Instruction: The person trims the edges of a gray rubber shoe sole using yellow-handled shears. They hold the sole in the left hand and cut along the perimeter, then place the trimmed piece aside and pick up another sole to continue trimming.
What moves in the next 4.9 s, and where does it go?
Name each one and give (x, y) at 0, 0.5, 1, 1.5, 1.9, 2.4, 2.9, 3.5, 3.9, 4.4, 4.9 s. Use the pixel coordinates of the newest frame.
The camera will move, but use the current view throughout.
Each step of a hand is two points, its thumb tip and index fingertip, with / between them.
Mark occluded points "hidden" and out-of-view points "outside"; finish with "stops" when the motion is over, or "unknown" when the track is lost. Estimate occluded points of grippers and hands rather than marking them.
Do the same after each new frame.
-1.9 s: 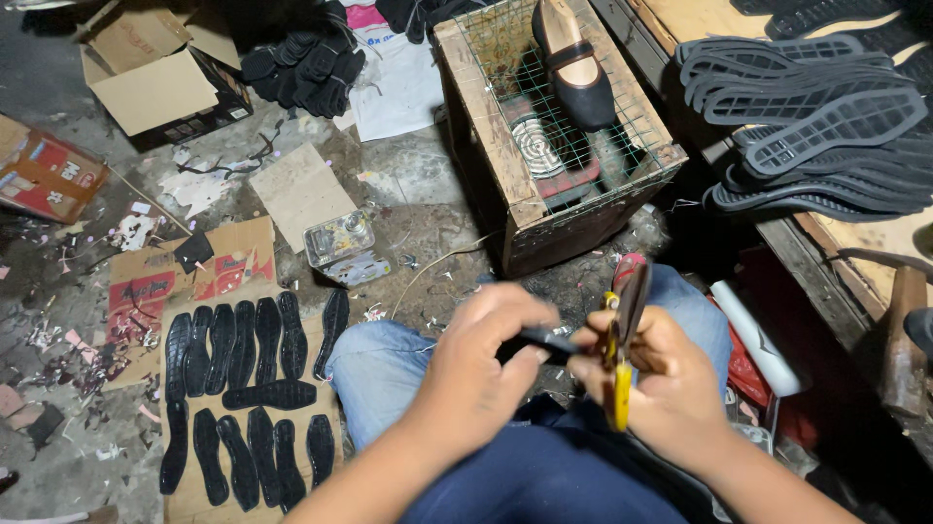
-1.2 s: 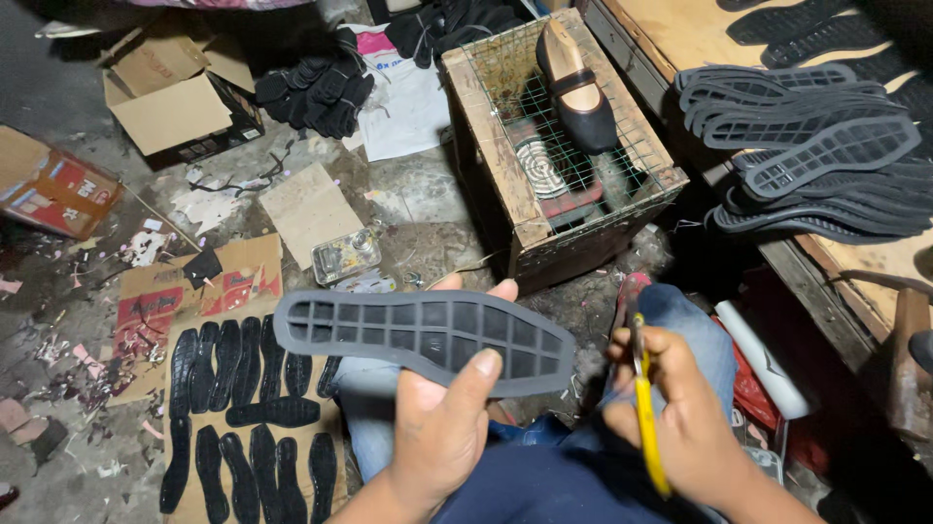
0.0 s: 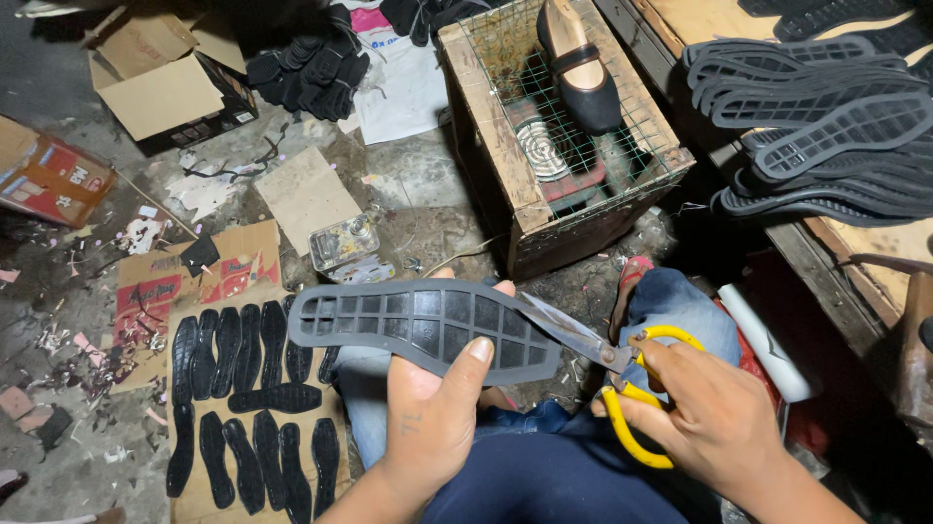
gray rubber shoe sole: (426, 326) (432, 320) (441, 325) (440, 329) (444, 329) (449, 325) (460, 322) (470, 329) (416, 307) (423, 318) (429, 306)
yellow-handled shears: (618, 360) (625, 353) (625, 358) (624, 365) (620, 362) (624, 363) (618, 354) (635, 366) (636, 363) (604, 373) (597, 375)
left hand: (480, 348)/(453, 277) (483, 344)/(462, 275) (492, 348)/(474, 279) (488, 356)/(470, 284) (491, 357)/(473, 285) (494, 352)/(477, 284) (510, 353)/(490, 284) (516, 359)/(498, 289) (388, 286)/(423, 246) (397, 305)/(448, 246) (403, 276)/(441, 244)
right hand: (615, 407)/(644, 346) (619, 405)/(645, 334) (623, 409)/(648, 342) (621, 420)/(647, 360) (620, 415)/(643, 349) (619, 417)/(647, 351) (622, 402)/(643, 339) (632, 403)/(647, 358) (623, 417)/(632, 359) (601, 425)/(599, 373) (594, 428)/(594, 376)

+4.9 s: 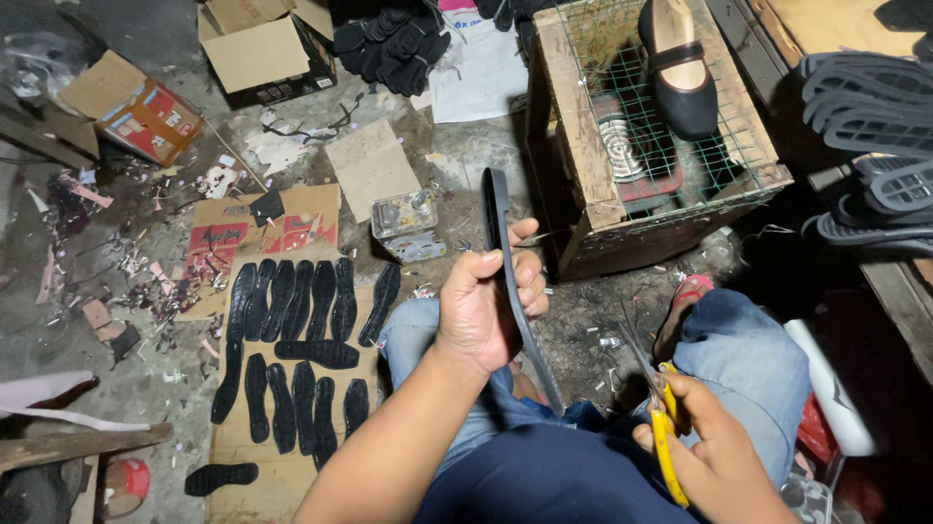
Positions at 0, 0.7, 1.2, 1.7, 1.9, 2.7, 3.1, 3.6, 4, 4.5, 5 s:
gray rubber shoe sole: (510, 288) (607, 313) (589, 298) (588, 304) (587, 306) (581, 310) (585, 312) (584, 320) (582, 324) (596, 336) (583, 318)
yellow-handled shears: (657, 386) (753, 370) (746, 379) (736, 378) (739, 380) (728, 379) (728, 383) (720, 375) (718, 381) (719, 384) (739, 382)
left hand: (492, 254)/(530, 229) (627, 391)/(614, 233) (620, 381)/(583, 223) (605, 373)/(567, 225) (598, 370)/(565, 229) (590, 369)/(567, 243) (594, 376)/(574, 247) (607, 392)/(585, 263) (598, 387)/(583, 265) (606, 402)/(607, 279) (603, 356)/(609, 279)
right hand: (647, 438)/(654, 387) (728, 432)/(696, 374) (734, 434)/(761, 369) (741, 434)/(751, 376) (742, 430)/(753, 374) (720, 427)/(741, 377) (725, 427)/(735, 379) (721, 424)/(747, 368) (722, 430)/(743, 379) (721, 435)/(740, 377) (744, 434)/(758, 369)

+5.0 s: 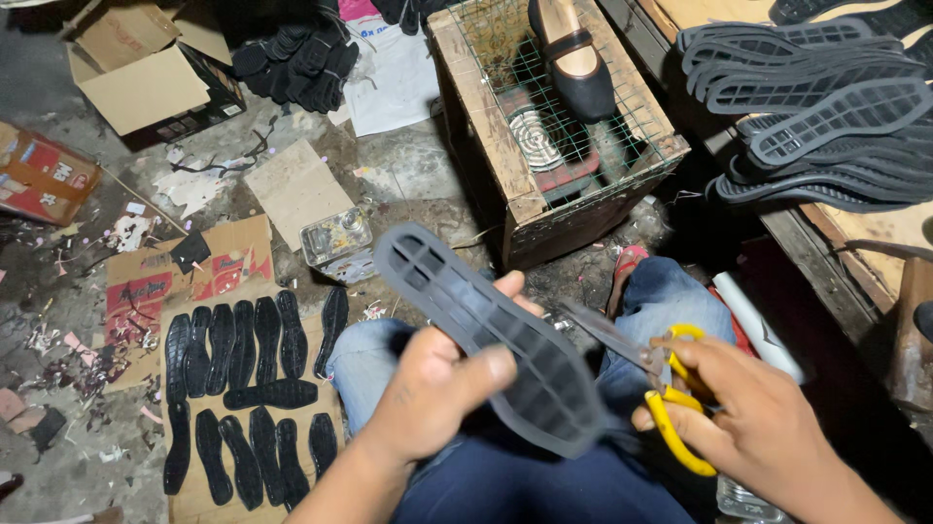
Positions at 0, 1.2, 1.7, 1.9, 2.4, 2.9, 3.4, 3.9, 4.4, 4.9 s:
gray rubber shoe sole: (488, 332) (494, 327) (500, 336) (503, 338) (520, 336) (514, 320) (528, 326) (548, 345) (573, 349) (573, 349)
yellow-handled shears: (652, 361) (619, 364) (618, 367) (621, 371) (621, 359) (646, 361) (622, 350) (626, 353) (641, 342) (643, 344)
left hand: (508, 370)/(511, 285) (520, 351)/(522, 296) (530, 363)/(535, 309) (534, 363)/(537, 309) (562, 374)/(572, 334) (538, 343)/(539, 304) (488, 316)/(537, 309) (466, 312)/(498, 254) (501, 330)/(535, 260) (498, 326)/(534, 262)
right hand: (663, 410)/(666, 346) (626, 412)/(641, 361) (624, 411)/(642, 357) (629, 415)/(644, 364) (626, 405)/(641, 345) (638, 396)/(645, 343) (629, 395)/(637, 342) (636, 396)/(637, 343) (646, 394)/(662, 330) (652, 395)/(668, 332)

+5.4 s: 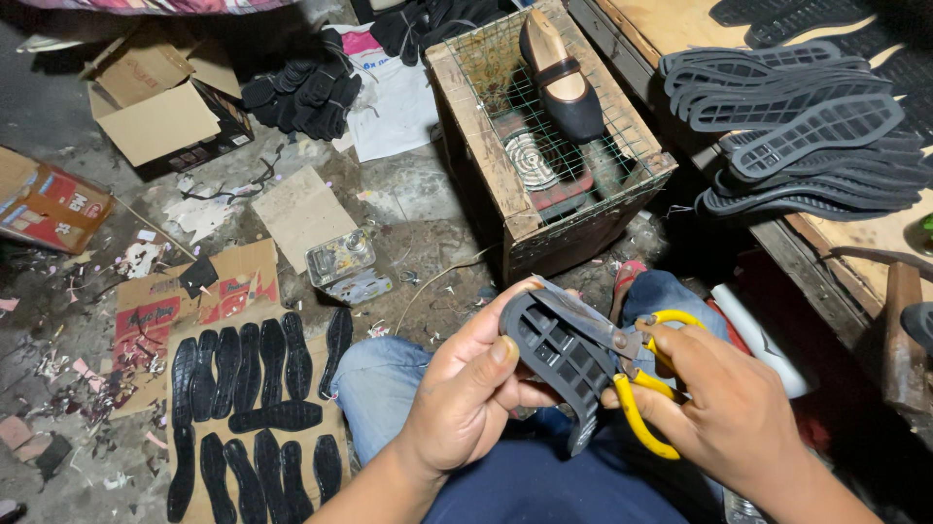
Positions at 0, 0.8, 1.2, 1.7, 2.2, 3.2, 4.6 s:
gray rubber shoe sole: (561, 360) (520, 406) (538, 410) (499, 410) (501, 421) (489, 413) (490, 409)
yellow-handled shears: (625, 344) (657, 325) (633, 334) (638, 345) (667, 342) (608, 358) (613, 352)
left hand: (502, 337)/(543, 280) (472, 296)/(550, 282) (485, 309)/(560, 295) (471, 296)/(550, 327) (504, 308)/(559, 337) (469, 326)/(522, 314) (472, 339)/(488, 286)
right hand: (634, 390)/(648, 327) (659, 379)/(661, 310) (638, 385)/(653, 320) (642, 403)/(658, 345) (666, 392)/(658, 327) (588, 407)/(598, 328) (618, 393)/(619, 344)

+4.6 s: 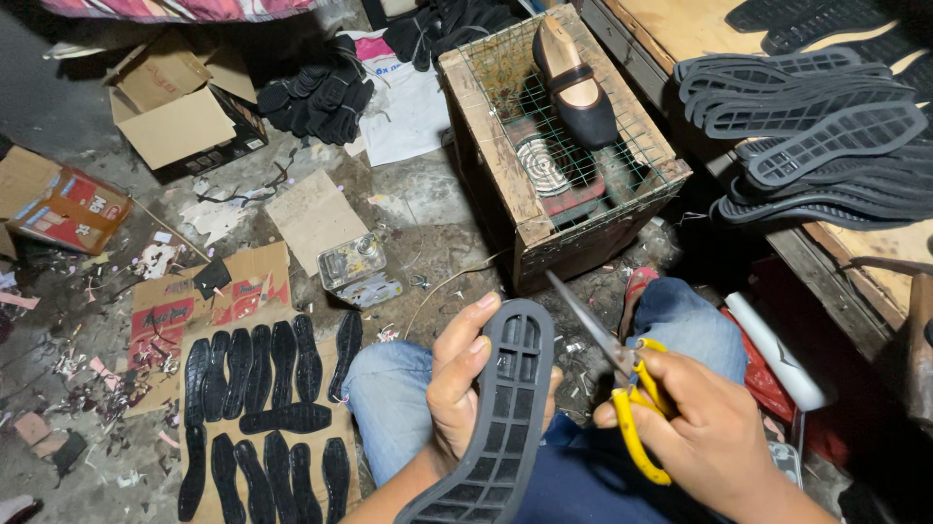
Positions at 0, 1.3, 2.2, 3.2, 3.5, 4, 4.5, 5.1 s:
gray rubber shoe sole: (500, 421) (509, 434) (517, 435) (482, 347) (449, 364) (445, 374) (447, 345) (455, 347)
left hand: (482, 350)/(498, 295) (559, 382)/(481, 368) (559, 380)/(487, 360) (517, 378)/(506, 305) (528, 392)/(499, 311) (525, 393)/(488, 316) (511, 387)/(495, 299) (522, 392)/(501, 299)
right hand: (629, 406)/(631, 356) (623, 410)/(634, 346) (637, 406)/(643, 344) (627, 424)/(637, 357) (617, 421)/(634, 364) (617, 418)/(628, 375) (638, 414)/(642, 352) (637, 419)/(644, 364)

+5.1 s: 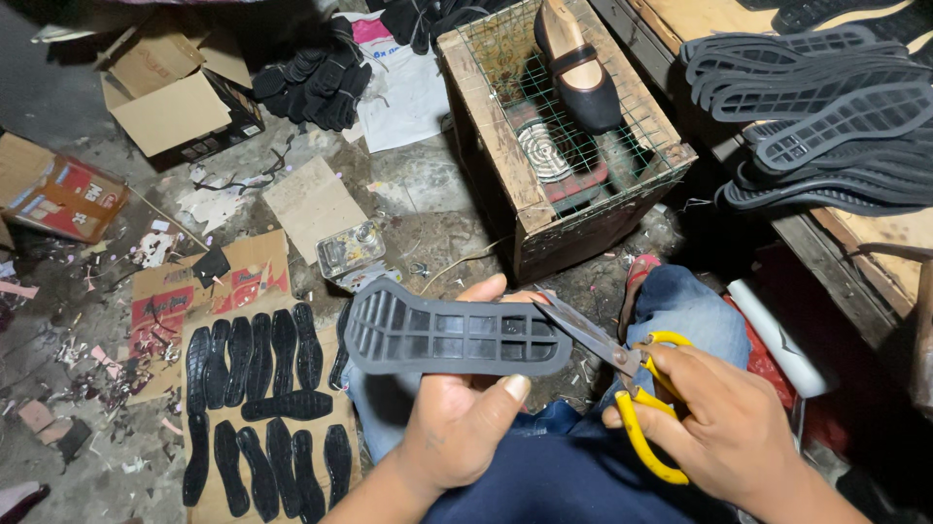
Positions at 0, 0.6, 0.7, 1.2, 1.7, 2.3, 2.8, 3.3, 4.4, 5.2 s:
gray rubber shoe sole: (452, 335) (462, 319) (459, 318) (461, 317) (460, 314) (438, 352) (488, 352) (478, 320) (470, 321) (444, 317)
yellow-handled shears: (627, 361) (630, 364) (627, 366) (628, 370) (633, 374) (625, 361) (644, 359) (630, 368) (645, 367) (641, 383)
left hand: (521, 381)/(499, 286) (501, 383)/(500, 275) (503, 384)/(503, 277) (503, 382)/(503, 276) (491, 384)/(496, 273) (525, 383)/(482, 296) (558, 423)/(552, 325) (500, 365)/(488, 263) (456, 359)/(477, 262) (453, 377)/(453, 250)
right hand: (639, 408)/(647, 353) (624, 421)/(645, 347) (625, 420)/(643, 353) (632, 423)/(644, 360) (642, 417)/(647, 370) (630, 408)/(643, 351) (627, 412)/(621, 362) (618, 432)/(621, 358) (669, 423)/(651, 370) (636, 447)/(655, 369)

